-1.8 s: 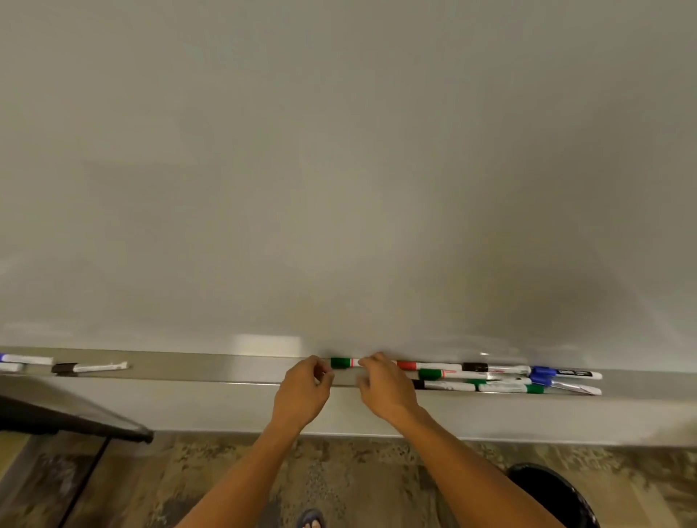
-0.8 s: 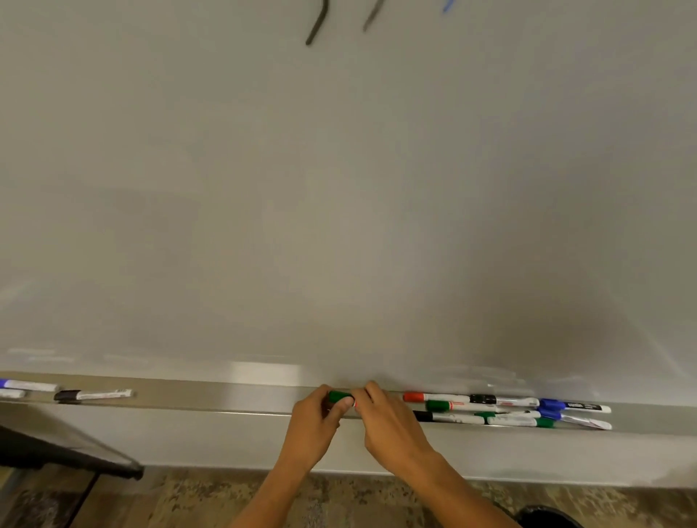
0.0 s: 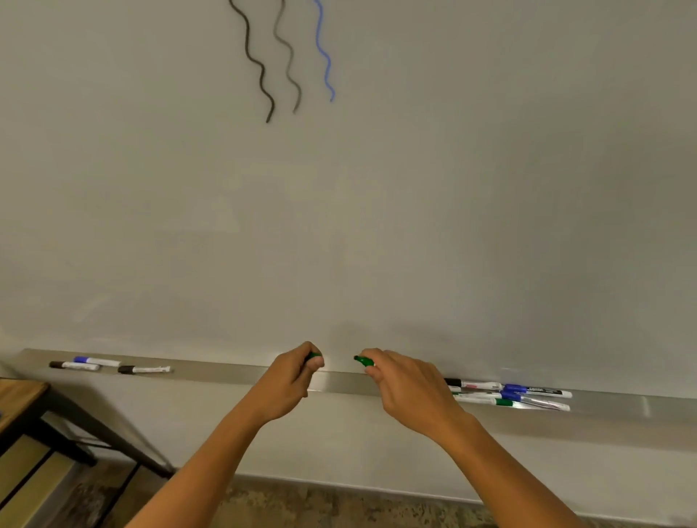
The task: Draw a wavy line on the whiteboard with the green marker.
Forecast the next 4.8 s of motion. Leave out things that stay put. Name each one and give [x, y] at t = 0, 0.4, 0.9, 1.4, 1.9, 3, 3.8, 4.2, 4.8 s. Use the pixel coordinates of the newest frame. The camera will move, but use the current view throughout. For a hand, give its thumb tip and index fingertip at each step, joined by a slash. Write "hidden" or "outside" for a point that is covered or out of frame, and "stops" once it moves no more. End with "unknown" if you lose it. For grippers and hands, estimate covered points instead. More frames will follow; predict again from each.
green marker with red-printed label: [376, 364] [373, 273] [329, 115] outside outside [385, 53] [401, 134] [394, 177] [327, 263]
dark green marker cap: [314, 355] [270, 279] [193, 116] [190, 40] [203, 44] [202, 45] [213, 76] [227, 158] [248, 246]
left hand: [323, 350]/[319, 365] [290, 268]/[263, 289] [203, 92]/[182, 141] outside [212, 9]/outside [211, 10]/outside [219, 48]/outside [235, 140]/[215, 93] [266, 232]/[279, 236]
right hand: [371, 363]/[361, 352] [380, 286]/[351, 251] [303, 140]/[324, 96] outside outside [361, 40]/[354, 44] [385, 122]/[373, 130] [377, 172]/[361, 175] [314, 262]/[297, 264]

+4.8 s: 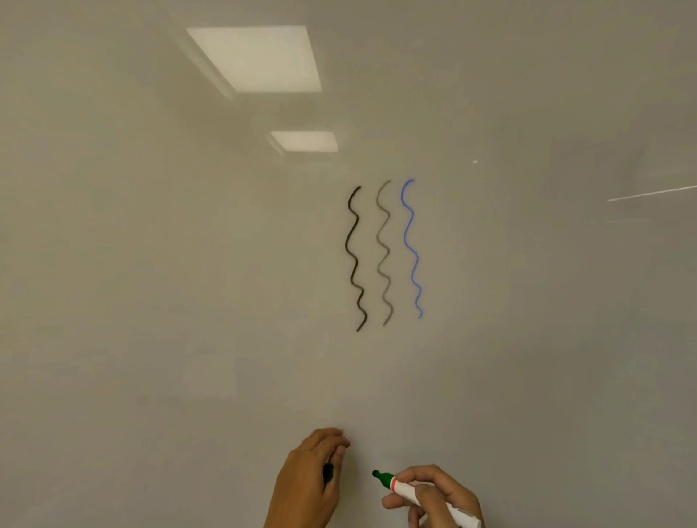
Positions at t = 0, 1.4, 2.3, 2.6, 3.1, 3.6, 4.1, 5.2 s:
green marker with red-printed label: [427, 501] outside outside outside outside outside outside outside
dark green marker cap: [328, 472] outside outside outside outside outside outside hidden
left hand: [343, 450]/[355, 453] outside outside outside outside outside outside outside
right hand: [410, 498]/[394, 503] outside outside outside outside outside outside outside

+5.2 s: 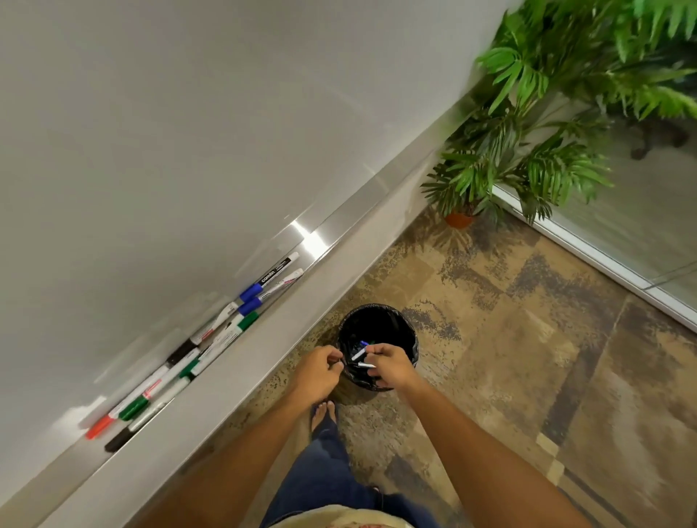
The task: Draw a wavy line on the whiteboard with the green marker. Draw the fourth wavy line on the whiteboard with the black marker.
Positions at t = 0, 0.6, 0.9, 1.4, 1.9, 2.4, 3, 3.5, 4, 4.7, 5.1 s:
black marker with white barrel: [148, 415] [148, 415] [148, 415] [148, 415] [154, 408] [152, 408] [36, 466] [18, 476] [42, 462] outside outside
black marker cap: [119, 440] [119, 440] [119, 440] [119, 440] [123, 437] [113, 440] [8, 512] outside [4, 526] outside hidden
green marker with black label: [224, 344] [224, 344] [224, 344] [224, 344] [224, 344] [224, 344] [136, 426] [132, 431] stops
green marker cap: [248, 321] [248, 321] [248, 321] [248, 321] [248, 321] [248, 321] [169, 393] [164, 401] stops
left hand: [340, 364]/[340, 355] [270, 426]/[269, 412] [181, 456]/[178, 439] [118, 441]/[108, 428] [126, 432]/[123, 425] [117, 439]/[113, 435] [13, 508]/[11, 504] [2, 517]/[0, 522] [18, 513]/[34, 499] outside unknown
right hand: [369, 358]/[365, 355] [300, 391]/[291, 382] [224, 419]/[214, 408] [197, 383]/[189, 369] [198, 375]/[201, 354] [205, 374]/[191, 359] [113, 446]/[104, 437] [80, 453]/[57, 459] [6, 494]/[4, 501] outside outside

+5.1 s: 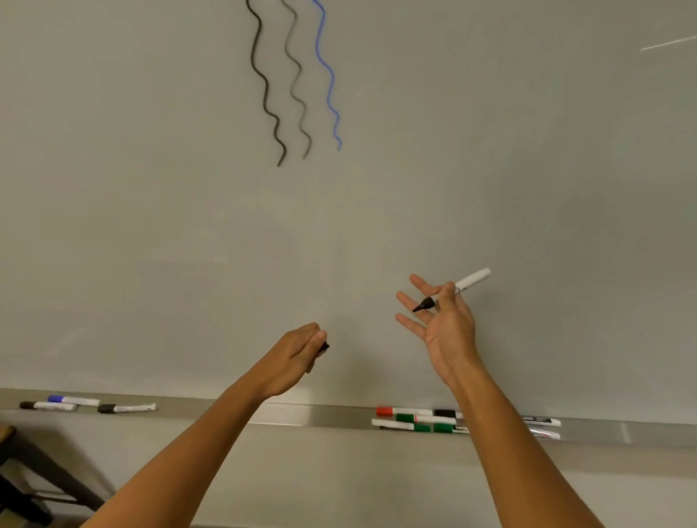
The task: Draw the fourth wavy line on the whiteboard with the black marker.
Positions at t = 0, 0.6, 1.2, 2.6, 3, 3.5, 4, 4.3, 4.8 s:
black marker with white barrel: [453, 290] [391, 166] [387, 20] [391, 109] [392, 165] [375, 203] [344, 263] [321, 309] [321, 415]
black marker cap: [323, 347] [220, 164] [212, 83] [217, 88] [217, 98] [224, 161] [245, 257] [259, 311] [279, 416]
left hand: [330, 334]/[316, 357] [240, 146]/[209, 182] [230, 60]/outside [234, 65]/[207, 1] [233, 77]/[210, 16] [239, 145]/[219, 95] [242, 253]/[258, 228] [268, 304]/[277, 286] [296, 410]/[299, 410]
right hand: [446, 285]/[425, 292] [371, 158]/[364, 155] [367, 7]/[368, 2] [380, 105]/[380, 86] [383, 159]/[382, 142] [359, 197]/[357, 182] [330, 252]/[324, 244] [324, 290]/[302, 298] [320, 383]/[291, 405]

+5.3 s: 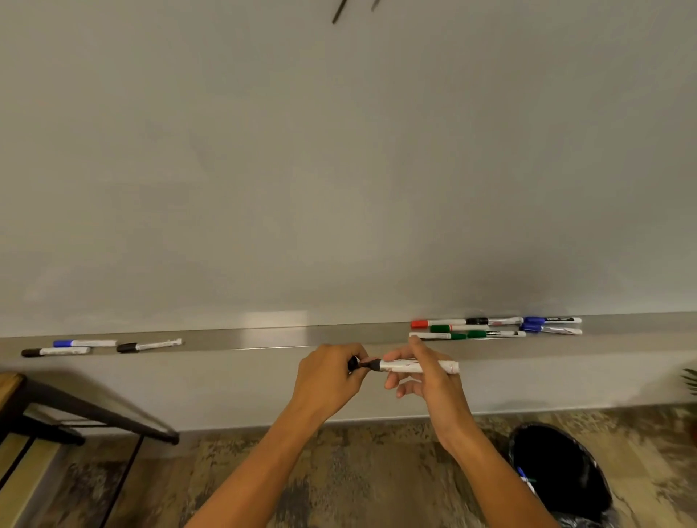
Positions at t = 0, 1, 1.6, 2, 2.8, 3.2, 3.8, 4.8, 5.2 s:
black marker with white barrel: [412, 366] [423, 405] [484, 410] [513, 439] outside outside outside [514, 477] [514, 477]
black marker cap: [354, 364] [374, 377] [480, 406] [565, 457] [646, 520] [628, 499] [636, 488] hidden hidden
left hand: [367, 360]/[371, 357] [377, 381]/[416, 341] [492, 417]/[516, 407] [548, 459]/[564, 457] [601, 445]/[606, 450] [606, 426]/[607, 432] [601, 420]/[604, 426] [625, 420]/[628, 425] [592, 413]/[600, 417]
right hand: [412, 340]/[383, 360] [411, 363]/[382, 376] [500, 394]/[490, 411] [610, 457]/[586, 461] [653, 495]/[647, 489] [628, 478]/[630, 483] [641, 477]/[643, 479] [639, 436]/[631, 436] [622, 426]/[611, 422]

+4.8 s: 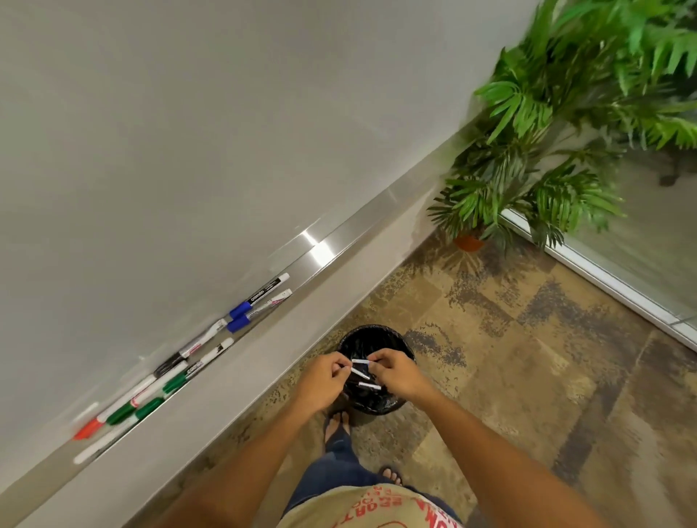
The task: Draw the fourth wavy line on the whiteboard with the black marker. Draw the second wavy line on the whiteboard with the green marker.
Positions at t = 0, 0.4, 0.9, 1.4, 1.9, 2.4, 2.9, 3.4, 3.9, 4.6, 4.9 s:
green marker with black label: [118, 431] [118, 431] [118, 431] [118, 431] [126, 432] [98, 440] [86, 445] outside outside hidden hidden
green marker cap: [149, 407] [149, 407] [149, 407] [149, 407] [156, 407] [141, 432] [115, 479] outside outside hidden hidden
left hand: [348, 368]/[354, 369] [306, 407]/[314, 404] [190, 448]/[188, 435] [90, 459]/[82, 438] [91, 453]/[100, 442] [37, 459]/[56, 447] [43, 498]/[53, 484] outside outside unknown
right hand: [370, 364]/[368, 362] [340, 389]/[336, 382] [240, 421]/[234, 411] [137, 431]/[135, 411] [138, 428]/[138, 405] [104, 444]/[115, 427] [57, 459]/[61, 473] outside outside unknown

